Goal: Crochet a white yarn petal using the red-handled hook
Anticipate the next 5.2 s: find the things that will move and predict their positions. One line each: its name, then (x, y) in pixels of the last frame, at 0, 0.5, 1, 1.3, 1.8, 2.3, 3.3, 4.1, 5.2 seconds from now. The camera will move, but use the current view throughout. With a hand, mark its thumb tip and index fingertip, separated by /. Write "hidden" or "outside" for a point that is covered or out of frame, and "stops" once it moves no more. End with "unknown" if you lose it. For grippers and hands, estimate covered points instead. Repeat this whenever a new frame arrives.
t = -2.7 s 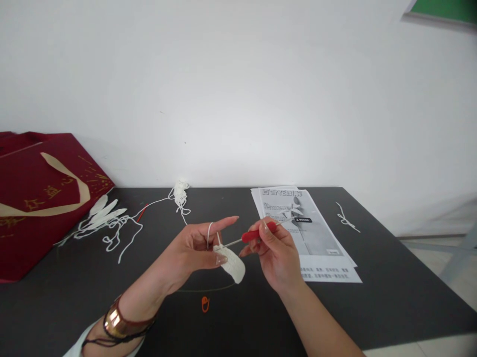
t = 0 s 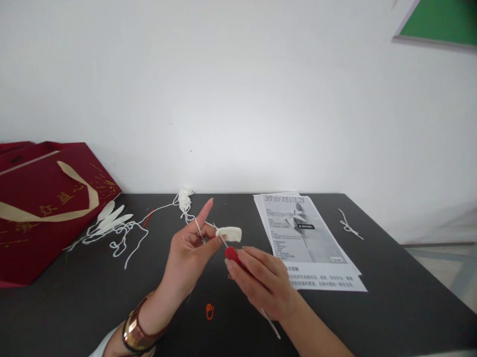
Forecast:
red-handled crochet hook: (238, 263) (266, 263) (274, 253) (273, 252) (272, 250) (261, 233) (256, 235) (262, 242) (270, 250)
white crocheted petal with wire: (229, 234) (231, 246) (231, 291) (226, 309) (219, 320) (239, 250) (234, 238) (232, 254) (213, 292)
left hand: (225, 233)/(211, 201) (228, 241)/(224, 206) (225, 278)/(225, 264) (221, 288)/(243, 239) (218, 293)/(242, 247) (232, 249)/(240, 226) (230, 235)/(218, 208) (223, 245)/(227, 218) (208, 273)/(230, 240)
right hand: (235, 271)/(228, 264) (258, 262)/(248, 256) (279, 248)/(268, 252) (279, 245)/(270, 252) (278, 240)/(271, 250) (264, 224)/(258, 229) (257, 231)/(249, 230) (262, 243)/(255, 241) (275, 249)/(267, 250)

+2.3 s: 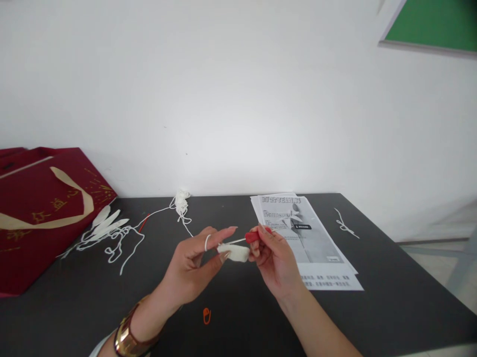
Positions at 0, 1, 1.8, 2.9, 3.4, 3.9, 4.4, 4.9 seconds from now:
red-handled crochet hook: (256, 235) (251, 237) (257, 244) (264, 252) (247, 237) (247, 237) (253, 237) (265, 241)
white crocheted petal with wire: (235, 253) (230, 241) (227, 257) (208, 296) (229, 257) (231, 254) (232, 264) (230, 264)
left hand: (227, 252)/(235, 228) (226, 238)/(214, 211) (219, 248)/(223, 221) (203, 277)/(225, 243) (228, 253)/(234, 229) (232, 247)/(232, 224) (231, 254)/(233, 228) (230, 254)/(231, 227)
right hand: (259, 226)/(254, 231) (252, 233)/(245, 232) (257, 245)/(250, 243) (269, 251)/(261, 252) (252, 229)/(246, 232) (252, 228)/(244, 233) (257, 229)/(250, 235) (268, 235)/(260, 240)

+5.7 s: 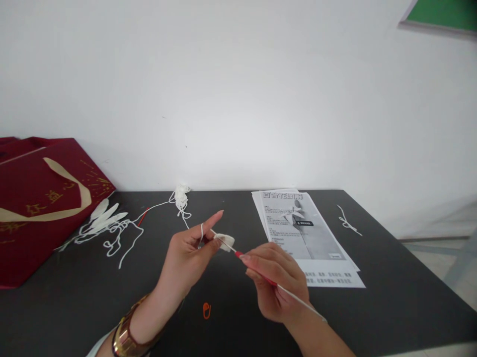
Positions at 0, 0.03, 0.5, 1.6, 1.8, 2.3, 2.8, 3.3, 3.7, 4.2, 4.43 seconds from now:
red-handled crochet hook: (258, 272) (258, 272) (261, 264) (257, 249) (259, 253) (270, 252) (264, 247) (259, 243) (244, 238) stops
white crocheted petal with wire: (224, 242) (224, 242) (223, 237) (222, 236) (222, 237) (234, 271) (236, 299) (240, 293) (240, 255) stops
left hand: (224, 238)/(223, 213) (224, 238)/(223, 213) (222, 235)/(221, 210) (217, 241)/(219, 210) (216, 241)/(218, 209) (233, 260)/(233, 262) (239, 290)/(232, 293) (239, 283)/(246, 271) (237, 250)/(240, 228) (238, 251)/(237, 222) (236, 246)/(236, 222)
right hand: (252, 269)/(243, 263) (252, 270)/(242, 263) (254, 261)/(247, 254) (259, 250)/(252, 247) (260, 252)/(252, 249) (267, 239)/(264, 249) (261, 222)/(264, 248) (256, 219)/(260, 241) (249, 226)/(245, 234) (249, 231)/(245, 233) (252, 232)/(247, 234)

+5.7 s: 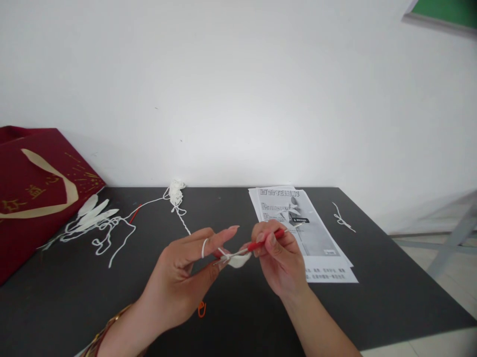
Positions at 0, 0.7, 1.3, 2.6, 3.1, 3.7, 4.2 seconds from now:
red-handled crochet hook: (262, 240) (275, 241) (262, 272) (238, 269) (258, 266) (283, 258) (285, 263)
white crocheted petal with wire: (237, 259) (230, 257) (223, 244) (224, 233) (224, 234) (227, 301) (222, 325)
left hand: (225, 259)/(240, 230) (218, 255)/(231, 222) (216, 242)/(220, 212) (215, 231)/(205, 199) (217, 234)/(216, 202) (224, 280)/(229, 266) (222, 296)/(241, 253)
right hand: (267, 232)/(265, 243) (278, 237)/(272, 243) (253, 274)/(243, 268) (230, 273)/(223, 267) (250, 261)/(240, 255) (273, 262)/(265, 262) (279, 267)/(271, 268)

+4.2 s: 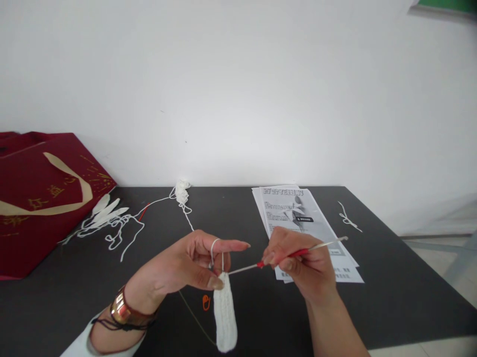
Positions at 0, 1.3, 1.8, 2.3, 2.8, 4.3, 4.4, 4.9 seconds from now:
red-handled crochet hook: (285, 257) (256, 228) (251, 230) (254, 226) (251, 226) (268, 238) (268, 239) (260, 233)
white crocheted petal with wire: (225, 313) (234, 245) (231, 242) (233, 239) (235, 239) (212, 266) (210, 271) (219, 271)
left hand: (225, 288)/(243, 248) (224, 244)/(239, 223) (229, 234)/(234, 215) (232, 230)/(224, 201) (233, 232)/(224, 203) (209, 254)/(230, 213) (208, 258)/(232, 217) (219, 263)/(234, 227)
right hand: (279, 261)/(271, 261) (256, 218)/(251, 225) (251, 222)/(247, 227) (252, 221)/(249, 222) (249, 220)/(246, 222) (264, 237)/(260, 238) (265, 238)/(261, 239) (262, 225)/(257, 231)

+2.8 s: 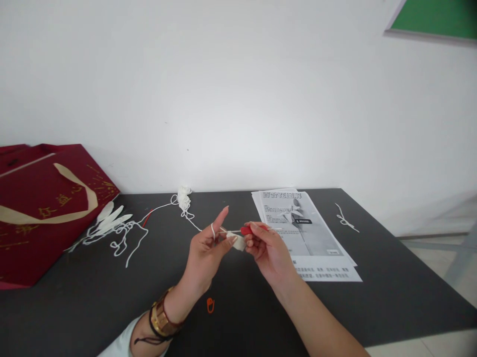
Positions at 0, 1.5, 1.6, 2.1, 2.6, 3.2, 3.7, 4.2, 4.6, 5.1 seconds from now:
red-handled crochet hook: (252, 229) (267, 239) (267, 240) (260, 235) (253, 232) (248, 239) stops
white crocheted petal with wire: (237, 242) (216, 267) (215, 272) (223, 272) (230, 265) (237, 258) (233, 259) (233, 257) (235, 256) (240, 258)
left hand: (235, 235)/(225, 208) (214, 256)/(232, 217) (212, 259)/(233, 221) (223, 264)/(235, 230) unknown
right hand: (250, 223)/(247, 225) (264, 238)/(260, 239) (264, 239)/(261, 240) (262, 227)/(257, 233) (253, 224)/(248, 227) (230, 243)/(234, 237) (228, 246)/(232, 239) (229, 245)/(232, 237) (232, 244)/(235, 236) (230, 244)/(232, 240)

